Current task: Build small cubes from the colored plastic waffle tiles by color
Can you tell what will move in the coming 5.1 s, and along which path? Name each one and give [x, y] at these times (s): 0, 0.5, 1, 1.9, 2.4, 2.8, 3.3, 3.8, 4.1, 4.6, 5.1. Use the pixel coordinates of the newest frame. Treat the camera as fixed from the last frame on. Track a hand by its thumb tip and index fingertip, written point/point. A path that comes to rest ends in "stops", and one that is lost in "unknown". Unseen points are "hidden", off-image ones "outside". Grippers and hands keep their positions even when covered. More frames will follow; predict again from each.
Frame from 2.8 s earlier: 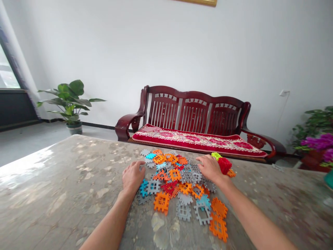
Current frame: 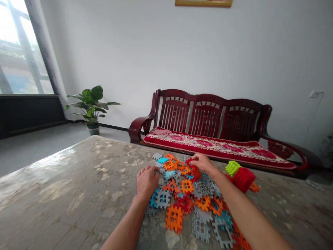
red square window tile: [191, 163] [216, 183] [214, 185] [249, 172] stops
orange square window tile: [187, 185] [187, 185] [187, 185] [187, 185] [187, 185] [187, 185] [187, 185] [188, 188] [185, 182] [187, 178] [187, 178]
right hand: [191, 163]/[191, 162] [217, 188]/[214, 178] [216, 193]/[215, 181] [246, 172]/[252, 172] [246, 173]/[247, 169] [208, 193]/[202, 187] [199, 197]/[192, 180] [198, 194]/[192, 184] [195, 188]/[189, 187] [193, 190]/[187, 188] [189, 202]/[185, 198]

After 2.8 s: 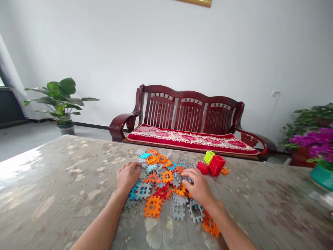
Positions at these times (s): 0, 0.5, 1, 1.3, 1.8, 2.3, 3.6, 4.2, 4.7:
red triangular waffle tile: [161, 192] [161, 192] [161, 192] [161, 192] [161, 192] [159, 194] [186, 169] [185, 168] hidden
red triangular waffle tile: hidden hidden hidden hidden [166, 186] [166, 190] [189, 177] [188, 175] [184, 176]
orange square window tile: [167, 177] [167, 177] [168, 178] [166, 174] [167, 170] stops
right hand: [185, 180]/[181, 176] [178, 185]/[172, 171] [177, 183]/[172, 174] [174, 178]/[170, 177] [171, 180]/[167, 178] [168, 190]/[165, 187] [191, 170]/[190, 171] [190, 168]/[188, 168] [188, 171]/[187, 173]

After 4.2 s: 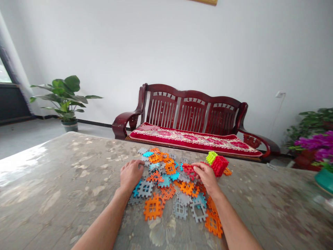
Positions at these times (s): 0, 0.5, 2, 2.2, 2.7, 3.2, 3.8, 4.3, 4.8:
red triangular waffle tile: [188, 168] hidden [194, 166] [194, 167] [200, 165] [207, 163] [205, 166] hidden hidden
right hand: [193, 168]/[191, 167] [191, 171]/[189, 172] [201, 171]/[199, 167] [197, 171]/[193, 164] [194, 172]/[189, 170] [209, 164]/[206, 160] [210, 171]/[205, 167] [205, 167]/[202, 158] [205, 173]/[199, 158]

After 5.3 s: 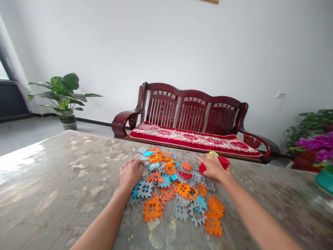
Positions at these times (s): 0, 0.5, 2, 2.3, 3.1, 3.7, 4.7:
red triangular waffle tile: [185, 176] [185, 176] [204, 166] [204, 167] [204, 166] [203, 166] hidden
right hand: [206, 171]/[198, 159] [203, 170]/[194, 158] [207, 170]/[204, 169] [207, 170]/[204, 170] [208, 169]/[205, 169] [207, 169]/[206, 169] [213, 169]/[213, 170]

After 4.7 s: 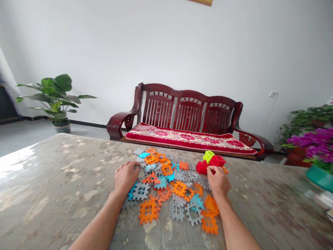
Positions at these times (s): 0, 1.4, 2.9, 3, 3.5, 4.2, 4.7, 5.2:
orange four-pane waffle tile: [148, 211] [148, 211] [148, 211] [148, 211] [148, 211] [145, 218] [146, 217] [150, 219]
left hand: [137, 167]/[140, 165] [139, 167]/[141, 166] [156, 159]/[155, 157] [155, 161]/[155, 159] [136, 173]/[132, 168] [143, 186]/[138, 173] [149, 190]/[147, 176] [156, 197]/[157, 177]
right hand: [209, 168]/[209, 169] [183, 177]/[181, 173] [189, 174]/[186, 176] [190, 173]/[186, 175] [198, 169]/[194, 171] [178, 225]/[183, 184] [172, 230]/[173, 190] [179, 202]/[175, 189]

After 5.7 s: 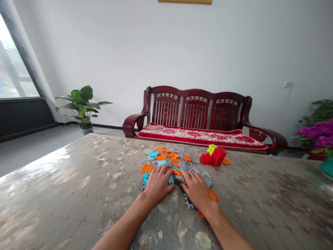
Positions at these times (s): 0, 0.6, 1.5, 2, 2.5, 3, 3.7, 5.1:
light gray solid waffle tile: hidden [183, 158] [177, 164] stops
left hand: [172, 184]/[174, 172] [169, 178]/[170, 170] [160, 171]/[161, 167] [161, 169]/[160, 169] [160, 163]/[160, 162] [171, 157]/[171, 154] [145, 194]/[155, 170] [145, 176]/[152, 173]
right hand: [184, 182]/[180, 172] [185, 160]/[185, 159] [207, 175]/[203, 170] [213, 173]/[212, 170] stops

